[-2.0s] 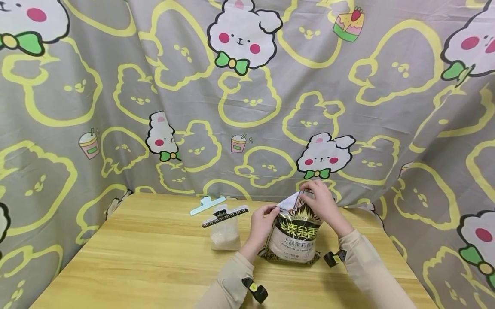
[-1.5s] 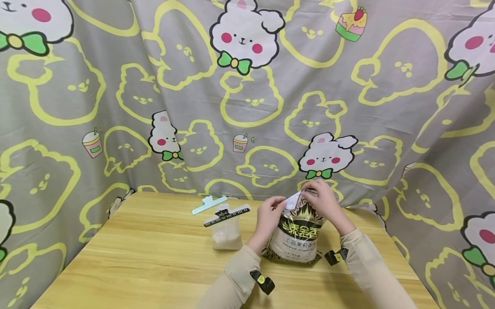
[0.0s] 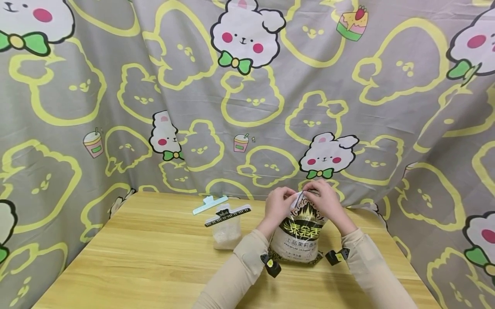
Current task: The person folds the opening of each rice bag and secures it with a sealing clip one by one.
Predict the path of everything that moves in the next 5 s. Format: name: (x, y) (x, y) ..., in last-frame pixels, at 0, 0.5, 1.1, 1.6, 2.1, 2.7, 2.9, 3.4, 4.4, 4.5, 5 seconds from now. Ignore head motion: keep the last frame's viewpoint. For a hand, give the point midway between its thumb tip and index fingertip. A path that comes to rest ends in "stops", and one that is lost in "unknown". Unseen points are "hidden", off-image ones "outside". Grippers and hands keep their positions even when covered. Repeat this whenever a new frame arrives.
left hand: (298, 195) (291, 199) (284, 203) (279, 207) (281, 206) (289, 201) (292, 199) (298, 196) (301, 196) (300, 196) (297, 198)

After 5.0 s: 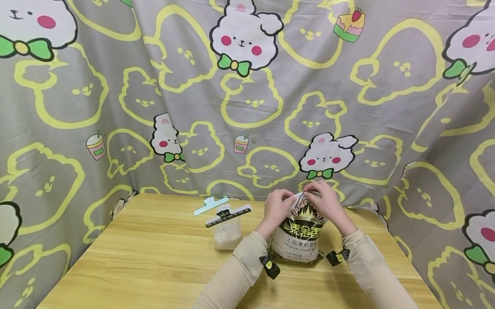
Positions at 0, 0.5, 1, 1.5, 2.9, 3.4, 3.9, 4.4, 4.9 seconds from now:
left hand: (297, 198) (291, 201) (286, 204) (282, 207) (284, 203) (284, 197) (274, 189) (260, 186) (244, 188)

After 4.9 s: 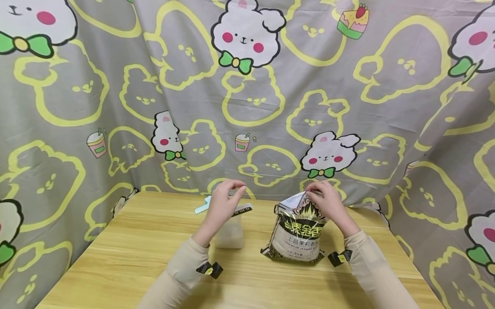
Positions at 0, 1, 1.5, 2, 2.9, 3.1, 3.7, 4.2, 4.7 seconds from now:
left hand: (245, 187) (216, 192) (210, 193) (209, 193) (207, 195) (207, 197) (207, 201) stops

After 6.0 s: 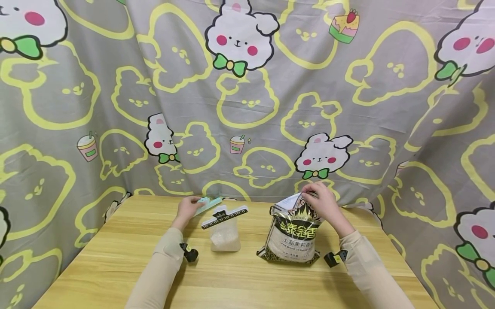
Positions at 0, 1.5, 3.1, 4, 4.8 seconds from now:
light blue sealing clip: (207, 204) (201, 190) (222, 182) (251, 183) (271, 193)
left hand: (202, 202) (195, 189) (216, 180) (243, 183) (266, 193)

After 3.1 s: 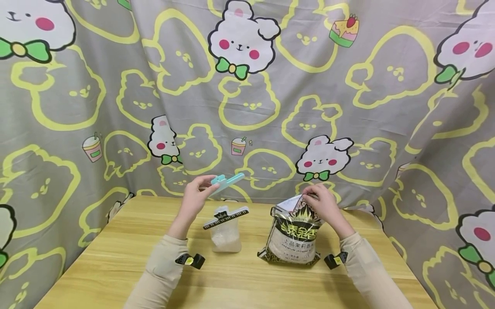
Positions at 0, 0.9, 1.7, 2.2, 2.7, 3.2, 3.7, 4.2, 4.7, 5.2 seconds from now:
light blue sealing clip: (224, 183) (252, 184) (272, 194) (275, 194) (276, 192) (276, 198) (275, 202) (274, 206) (276, 207) (280, 206)
left hand: (217, 181) (245, 184) (266, 194) (270, 194) (271, 195) (271, 200) (269, 203) (268, 206) (269, 207) (272, 207)

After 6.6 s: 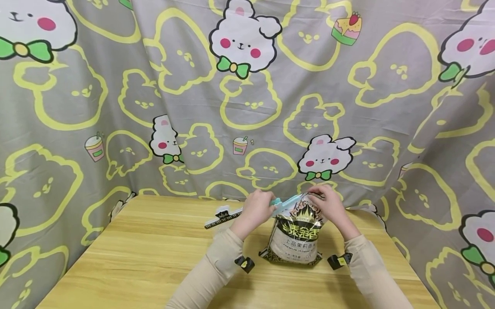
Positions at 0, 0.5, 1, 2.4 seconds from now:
light blue sealing clip: (284, 204) (283, 203) (284, 203) (293, 200)
left hand: (278, 205) (277, 205) (278, 205) (289, 200)

